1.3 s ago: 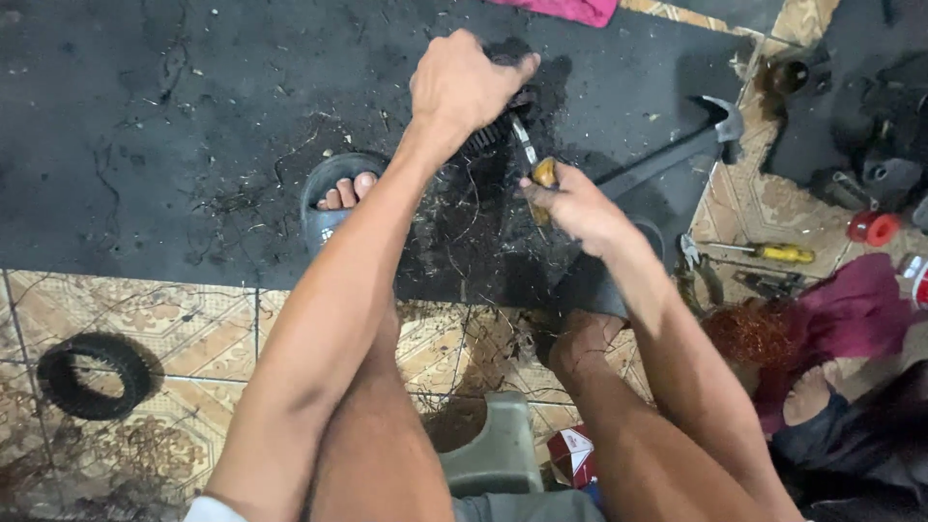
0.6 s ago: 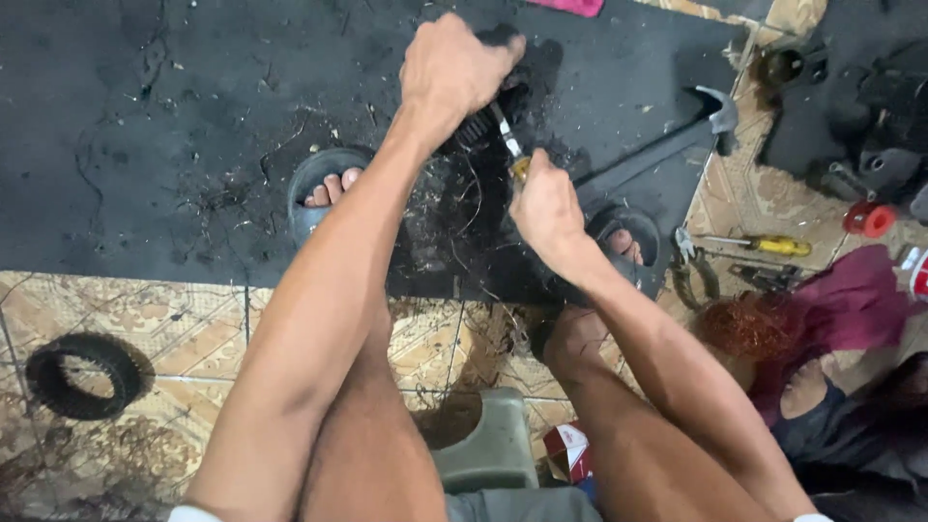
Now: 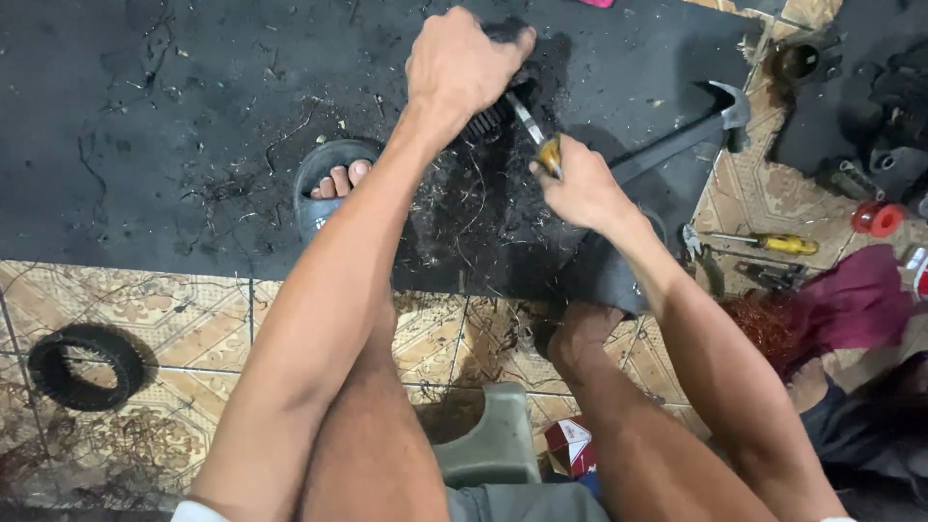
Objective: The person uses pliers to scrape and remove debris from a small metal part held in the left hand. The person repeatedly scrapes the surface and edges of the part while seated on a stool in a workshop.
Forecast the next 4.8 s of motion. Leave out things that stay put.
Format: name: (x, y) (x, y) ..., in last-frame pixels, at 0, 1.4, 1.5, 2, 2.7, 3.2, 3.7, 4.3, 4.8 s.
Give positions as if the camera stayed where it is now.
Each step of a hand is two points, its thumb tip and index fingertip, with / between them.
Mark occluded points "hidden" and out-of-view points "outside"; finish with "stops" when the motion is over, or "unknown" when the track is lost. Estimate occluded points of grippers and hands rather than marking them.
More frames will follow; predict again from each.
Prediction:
yellow-handled pliers: (545, 149) (520, 196) (523, 195) (560, 173) (537, 158) (527, 174) (545, 178) (512, 158) (385, 293)
black ribbed metal motor part: (492, 84) (497, 78) (494, 82) (489, 91) (489, 88) (484, 86) (494, 90) (501, 84) (334, 206)
left hand: (532, 33)/(484, 67) (532, 32)/(499, 26) (531, 32)/(495, 24) (529, 45)/(480, 50) (528, 49)/(478, 41) (526, 46)/(481, 58) (529, 45)/(482, 41) (535, 45)/(488, 81) (355, 157)/(325, 188)
right hand: (532, 171)/(547, 177) (534, 223)/(535, 222) (535, 217)/(531, 220) (548, 200)/(569, 197) (522, 185)/(529, 180) (518, 201)/(531, 204) (533, 200)/(535, 194) (527, 177)/(521, 167) (393, 313)/(404, 305)

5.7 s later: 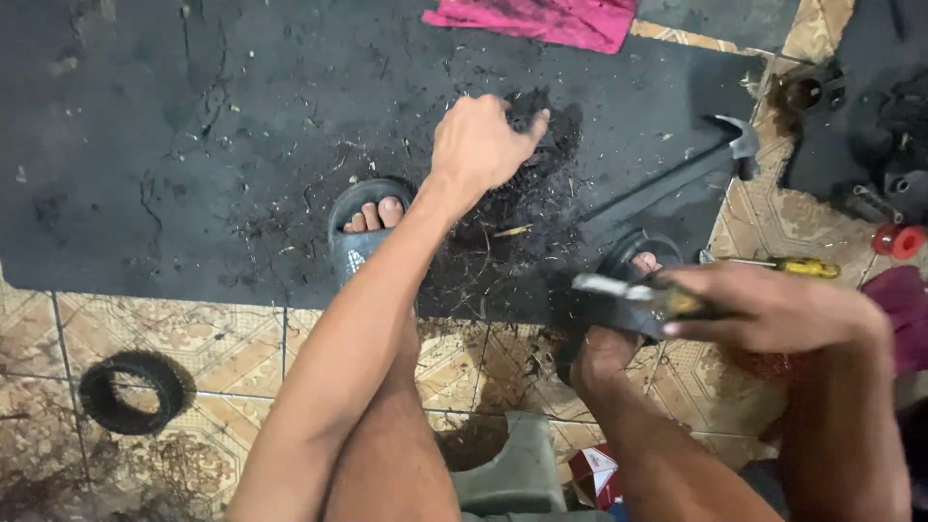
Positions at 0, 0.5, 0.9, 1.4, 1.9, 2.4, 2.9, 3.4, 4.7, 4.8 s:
yellow-handled pliers: (664, 299) (578, 212) (555, 218) (532, 223) (530, 217) (535, 237) (539, 228) (526, 210) (531, 247) (558, 238)
left hand: (546, 112)/(505, 114) (548, 113)/(505, 111) (545, 107)/(503, 132) (549, 109)/(509, 125) (549, 109)/(508, 128) (559, 113)/(516, 140) (557, 110)/(515, 138) (553, 116)/(526, 113) (552, 110)/(534, 110) (552, 107)/(532, 97)
right hand: (674, 330)/(660, 330) (576, 236)/(596, 235) (541, 232)/(548, 236) (516, 232)/(528, 230) (533, 243)/(538, 225) (525, 243)/(529, 244) (538, 235)/(533, 230) (520, 224)/(535, 220) (524, 264)/(546, 261) (552, 259)/(551, 267)

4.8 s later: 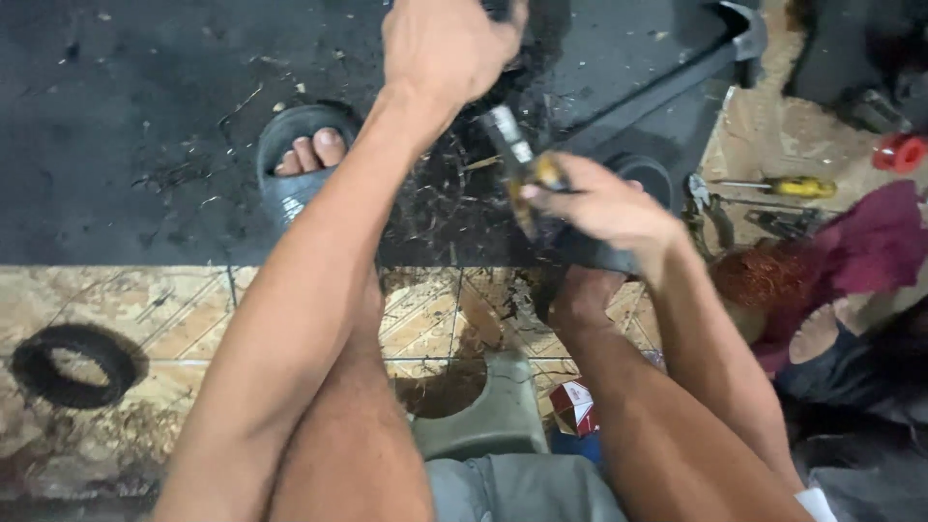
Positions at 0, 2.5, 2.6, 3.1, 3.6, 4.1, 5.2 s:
yellow-handled pliers: (532, 173) (512, 135) (508, 137) (506, 124) (520, 206) outside (671, 201)
black ribbed metal motor part: (486, 51) (479, 63) (478, 64) (476, 69) (474, 61) (471, 44) (481, 56)
right hand: (526, 198)/(526, 207) (492, 152)/(497, 143) (498, 145)/(492, 133) (492, 133)/(508, 141) (530, 227)/(536, 191) (747, 292)/(740, 243) (647, 199)/(634, 186)

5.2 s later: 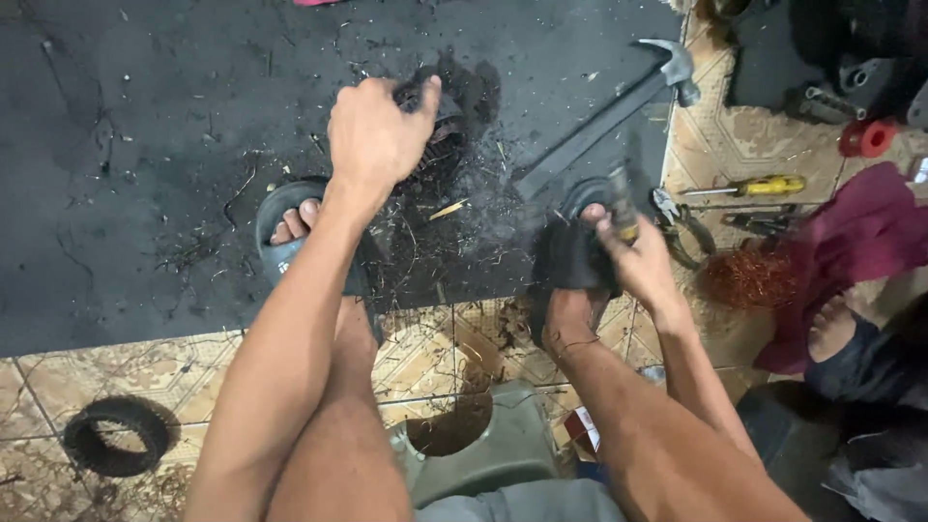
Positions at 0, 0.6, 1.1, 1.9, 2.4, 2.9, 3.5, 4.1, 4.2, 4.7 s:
yellow-handled pliers: (625, 222) (731, 194) (506, 211) (445, 209) (472, 207) (470, 190) (453, 189) (485, 203) (480, 202) (503, 187)
black ribbed metal motor part: (425, 125) (424, 121) (423, 120) (443, 130) (419, 118) (421, 121) (419, 116) (422, 116) (424, 114) (417, 118)
left hand: (435, 77)/(404, 94) (435, 82)/(407, 120) (436, 78)/(403, 98) (460, 94)/(431, 140) (434, 76)/(406, 105) (432, 76)/(400, 90) (433, 72)/(408, 111) (436, 72)/(413, 127) (441, 89)/(413, 110) (434, 90)/(410, 113)
right hand: (600, 223)/(592, 212) (772, 209)/(732, 158) (505, 227)/(502, 230) (445, 224)/(455, 217) (465, 225)/(474, 232) (465, 196)/(460, 202) (463, 207)/(470, 196) (478, 228)/(481, 233) (472, 223)/(476, 226) (488, 208)/(497, 188)

